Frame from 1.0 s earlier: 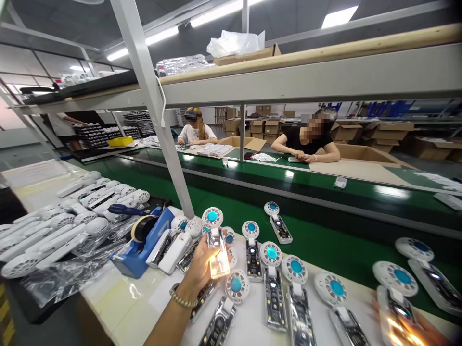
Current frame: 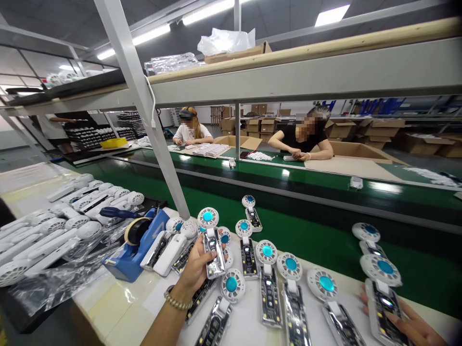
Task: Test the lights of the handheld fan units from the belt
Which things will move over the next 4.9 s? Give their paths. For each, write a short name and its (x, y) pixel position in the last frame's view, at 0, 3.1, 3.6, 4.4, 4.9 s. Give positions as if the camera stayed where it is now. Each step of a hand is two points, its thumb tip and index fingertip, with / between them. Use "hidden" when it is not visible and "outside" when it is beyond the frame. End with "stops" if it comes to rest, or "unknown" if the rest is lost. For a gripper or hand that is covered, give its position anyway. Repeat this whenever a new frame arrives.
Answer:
white handheld fan with blue hub: (212, 243) (209, 237) (209, 238) (213, 234) (213, 236)
white handheld fan with blue hub: (385, 299) hidden hidden (434, 300) (431, 302)
left hand: (219, 250)/(214, 231) (214, 240)/(210, 228) (215, 240)/(212, 227) (222, 243)/(215, 221) (221, 244)/(217, 224)

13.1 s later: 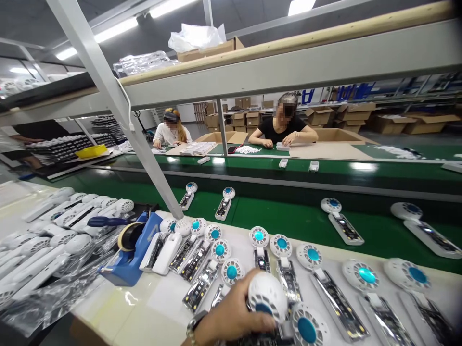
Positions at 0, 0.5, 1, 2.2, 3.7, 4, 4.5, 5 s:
white handheld fan with blue hub: (266, 315) (273, 306) stops
white handheld fan with blue hub: (188, 197) (188, 197) hidden (240, 217) (235, 242) (236, 241) (237, 241) (243, 242)
white handheld fan with blue hub: (341, 222) (341, 222) (309, 212) (332, 219) (328, 264) (329, 265) (326, 263) (323, 259)
left hand: (275, 323)/(272, 281) (216, 187)/(213, 187) unknown

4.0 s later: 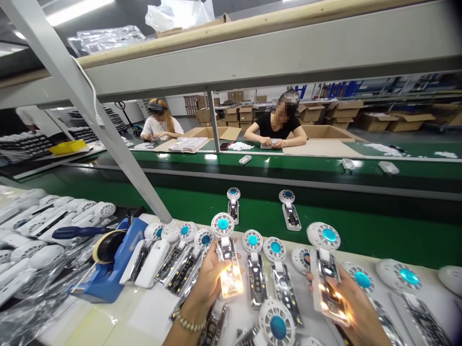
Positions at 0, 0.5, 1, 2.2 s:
white handheld fan with blue hub: (328, 274) (325, 273) (322, 270) (317, 271)
right hand: (326, 271)/(323, 256) (323, 271)/(319, 257) (318, 271)/(316, 253) (318, 277)/(314, 255)

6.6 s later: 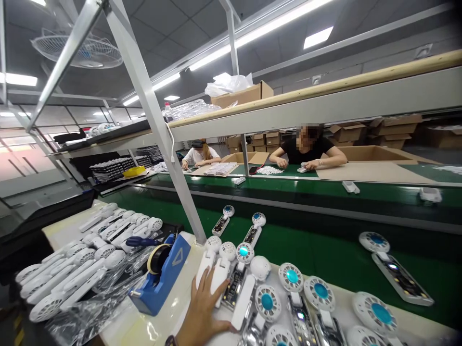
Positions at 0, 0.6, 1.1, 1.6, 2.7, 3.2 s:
white handheld fan with blue hub: hidden hidden outside (425, 344) outside outside
white handheld fan with blue hub: (298, 309) (298, 309) (298, 309) (294, 281) (263, 284) (263, 289)
white handheld fan with blue hub: (206, 261) (228, 221) stops
white handheld fan with blue hub: (221, 269) (239, 220) stops
white handheld fan with blue hub: (237, 276) (271, 227) stops
white handheld fan with blue hub: (249, 291) (279, 238) stops
left hand: (230, 328)/(226, 280) (258, 251)/(253, 235) (296, 304)/(282, 285) (311, 282)/(295, 259) (273, 288)/(268, 267) (272, 293)/(266, 269)

